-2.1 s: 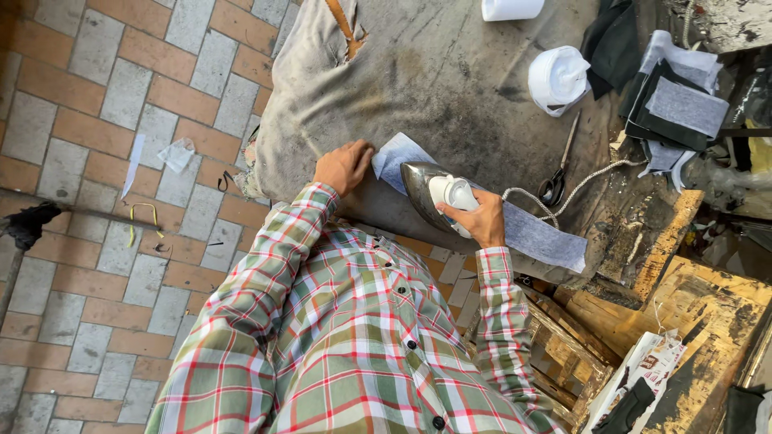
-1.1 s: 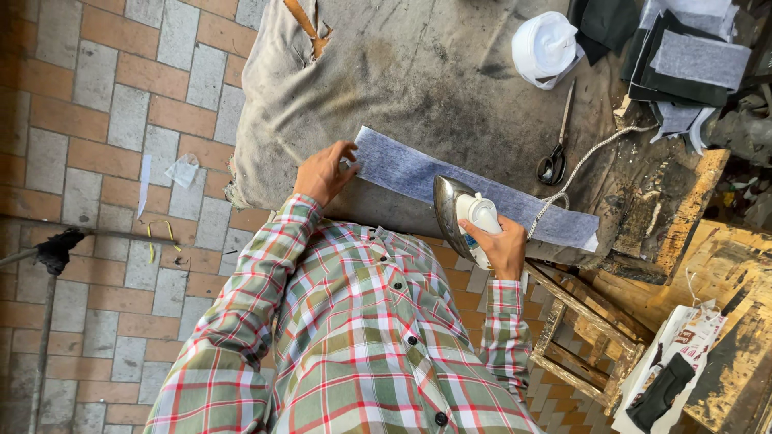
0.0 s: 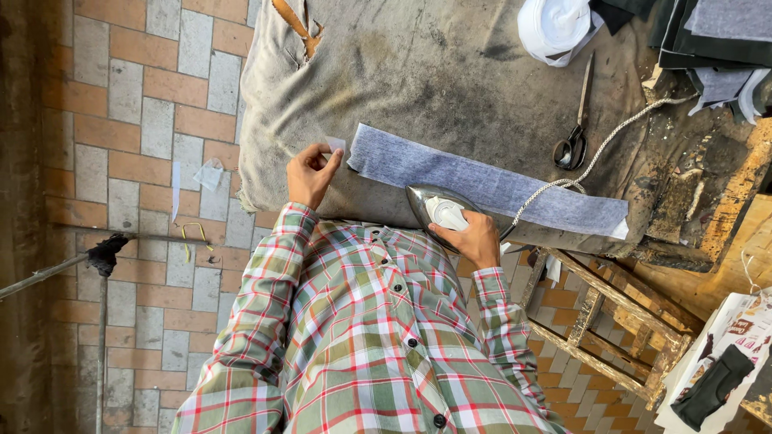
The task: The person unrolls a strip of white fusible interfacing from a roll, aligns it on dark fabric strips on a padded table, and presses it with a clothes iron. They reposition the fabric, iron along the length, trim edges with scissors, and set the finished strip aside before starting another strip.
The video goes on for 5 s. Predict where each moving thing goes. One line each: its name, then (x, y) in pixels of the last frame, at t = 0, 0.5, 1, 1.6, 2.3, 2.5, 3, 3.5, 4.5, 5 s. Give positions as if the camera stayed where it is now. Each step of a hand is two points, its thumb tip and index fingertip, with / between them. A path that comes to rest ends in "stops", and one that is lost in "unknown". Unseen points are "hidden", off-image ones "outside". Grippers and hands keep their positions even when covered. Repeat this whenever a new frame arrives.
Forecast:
white clothes iron: (443, 213) (442, 214) (442, 214) (443, 215) (387, 185) (370, 177) (374, 185) (374, 185) (383, 174) (381, 175)
small triangular white interfacing scrap: (334, 145) (357, 165) (354, 173) (356, 173) hidden hidden hidden hidden hidden hidden
left hand: (339, 152)/(335, 154) (345, 180)/(352, 163) (331, 182)/(350, 166) (343, 168)/(339, 164) (302, 133)/(300, 127) (303, 122)/(299, 117) (303, 138)/(300, 133) (299, 139)/(296, 133) (298, 131)/(295, 126) (301, 141)/(299, 135)
right hand: (432, 227)/(452, 220) (431, 228)/(451, 224) (432, 228)/(451, 223) (433, 227)/(453, 222) (375, 204)/(405, 196) (360, 196)/(387, 192) (368, 208)/(375, 206) (365, 206)/(377, 207) (378, 163)/(386, 186) (375, 170)/(383, 188)

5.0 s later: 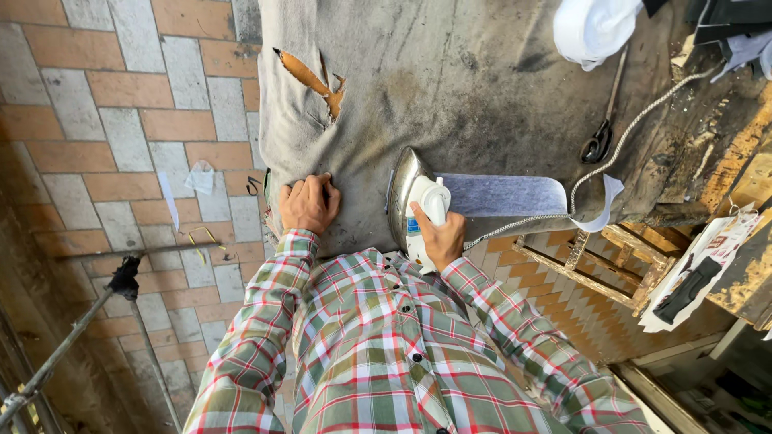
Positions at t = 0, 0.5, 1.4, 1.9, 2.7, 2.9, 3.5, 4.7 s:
white clothes iron: (419, 207) (417, 207) (520, 233) (487, 183) (481, 222) (477, 217) (471, 214) (486, 223)
long fabric strip with white interfacing: (501, 195) (501, 195) (501, 195) (519, 194) (539, 207) stops
small triangular white interfacing scrap: hidden hidden hidden hidden (524, 254) (507, 239) (511, 233) (511, 233)
black-handled tailor scissors: (606, 121) (606, 121) (606, 121) (606, 121) (606, 121) (606, 121) (606, 121) (618, 185)
left hand: (327, 181)/(325, 177) (325, 175)/(320, 172) (444, 190)/(450, 187) (379, 167)/(385, 167) (504, 242)/(503, 230) (480, 229)/(469, 222) (476, 273)/(460, 250) (507, 279)/(493, 248)
right hand: (413, 206)/(421, 218) (408, 200)/(414, 212) (529, 261)/(527, 263) (481, 205)/(485, 203) (454, 248)/(465, 234) (453, 242)/(466, 223) (569, 193)/(568, 184) (657, 200)/(657, 176)

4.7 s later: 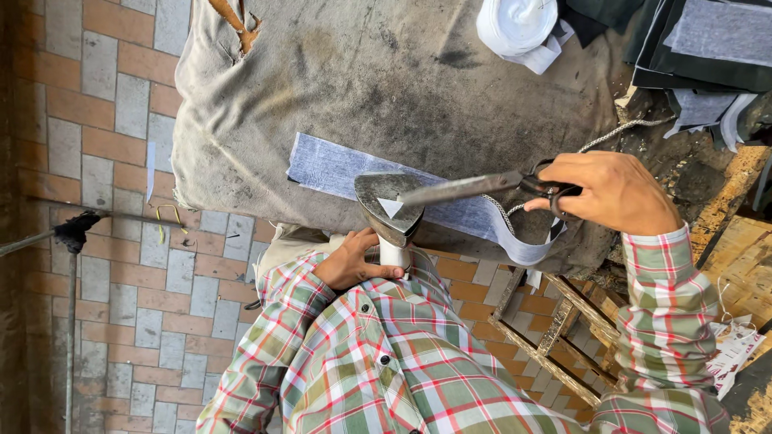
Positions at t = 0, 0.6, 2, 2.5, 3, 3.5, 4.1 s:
small triangular white interfacing scrap: (390, 207) (390, 207) (390, 207) (393, 206) (390, 206) (389, 206) (325, 145)
black-handled tailor scissors: (513, 182) (496, 170) (500, 137) (525, 163) (547, 180) (546, 178) (571, 160)
left hand: (397, 277)/(397, 246) (399, 279)/(398, 246) (382, 266)/(376, 239) (392, 206)/(389, 197) (386, 205)/(383, 197) (383, 210)/(380, 201) (298, 148)/(300, 146)
right hand: (549, 203)/(549, 174) (548, 185)/(528, 158) (539, 162)/(535, 139) (531, 182)/(546, 172) (547, 200)/(564, 193) (545, 198)/(562, 193) (560, 181)/(568, 186)

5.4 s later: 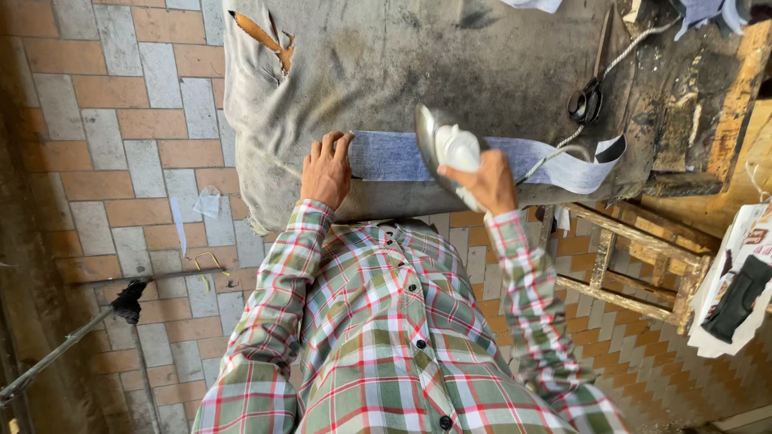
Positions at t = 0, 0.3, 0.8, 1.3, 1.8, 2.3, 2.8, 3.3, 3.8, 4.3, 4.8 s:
white clothes iron: (451, 152) (397, 184) (396, 182) (398, 182) (471, 149) (471, 145) (473, 145) (549, 124) (705, 102) (727, 123) (727, 123)
long fabric strip with white interfacing: (501, 157) (476, 158) (477, 163) (478, 161) (520, 160) (516, 159) (500, 163) (449, 162) (470, 167) (421, 129) (427, 138)
left hand: (344, 164)/(350, 138) (345, 147)/(341, 131) (358, 147)/(350, 132) (351, 140)/(346, 125) (356, 143)/(343, 122) (351, 147)/(335, 147) (352, 160)/(323, 168) (350, 165)/(335, 165) (339, 189)/(332, 180) (229, 178)/(221, 175) (415, 140)/(408, 120)
right hand: (441, 169)/(459, 170) (395, 201)/(420, 200) (402, 197)/(414, 198) (398, 198)/(408, 196) (451, 173)/(455, 161) (454, 158)/(460, 151) (453, 164)/(455, 156) (547, 127)/(554, 126) (756, 110)/(745, 95) (595, 141)/(600, 112) (505, 153)/(530, 121)

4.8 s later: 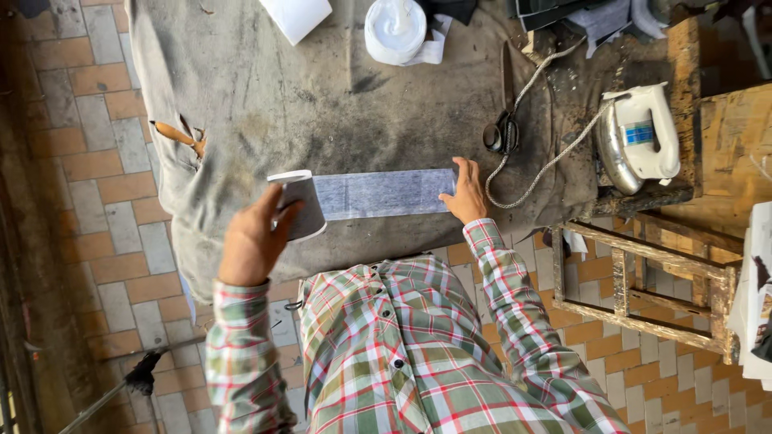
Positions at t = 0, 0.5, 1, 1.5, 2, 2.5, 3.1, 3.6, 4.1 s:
long fabric strip with white interfacing: (344, 195) (280, 187) (356, 258) (283, 220) (382, 146) (371, 189) (415, 191) (477, 205) (482, 179)
left hand: (289, 208)/(279, 191) (139, 219)/(130, 219) (179, 349)/(178, 332) (258, 235)/(241, 227) (312, 241)/(288, 208) (352, 200)/(342, 171) (383, 219)/(373, 195) (391, 227)/(390, 218) (435, 196)/(420, 173)
right hand: (440, 195)/(454, 162) (442, 202)/(450, 178) (374, 180)/(314, 182) (350, 257)/(316, 191) (404, 126)/(405, 84) (372, 187)/(347, 172) (440, 176)/(439, 149) (573, 185)/(573, 173) (543, 159)/(553, 148)

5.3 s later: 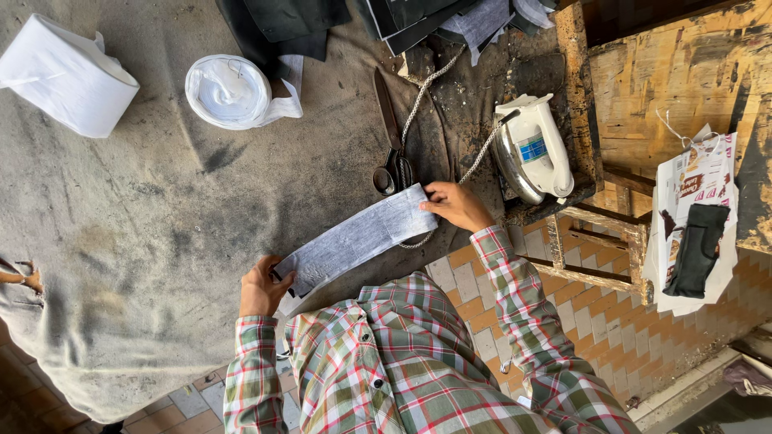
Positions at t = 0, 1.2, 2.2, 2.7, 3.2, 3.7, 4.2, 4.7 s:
long fabric strip with white interfacing: (356, 239) outside stops
dark green fabric panel: (697, 251) (697, 251) (697, 251) (697, 251) (698, 251) outside (524, 268) (381, 248)
left hand: (292, 273)/(281, 262) (340, 171)/(329, 184) (379, 283)/(363, 292) unknown
right hand: (421, 207)/(423, 195) (469, 82)/(469, 73) (534, 311)/(530, 305) (721, 293)/(708, 298) (715, 288)/(706, 293) outside (614, 339)/(625, 326) (463, 256)/(467, 245)

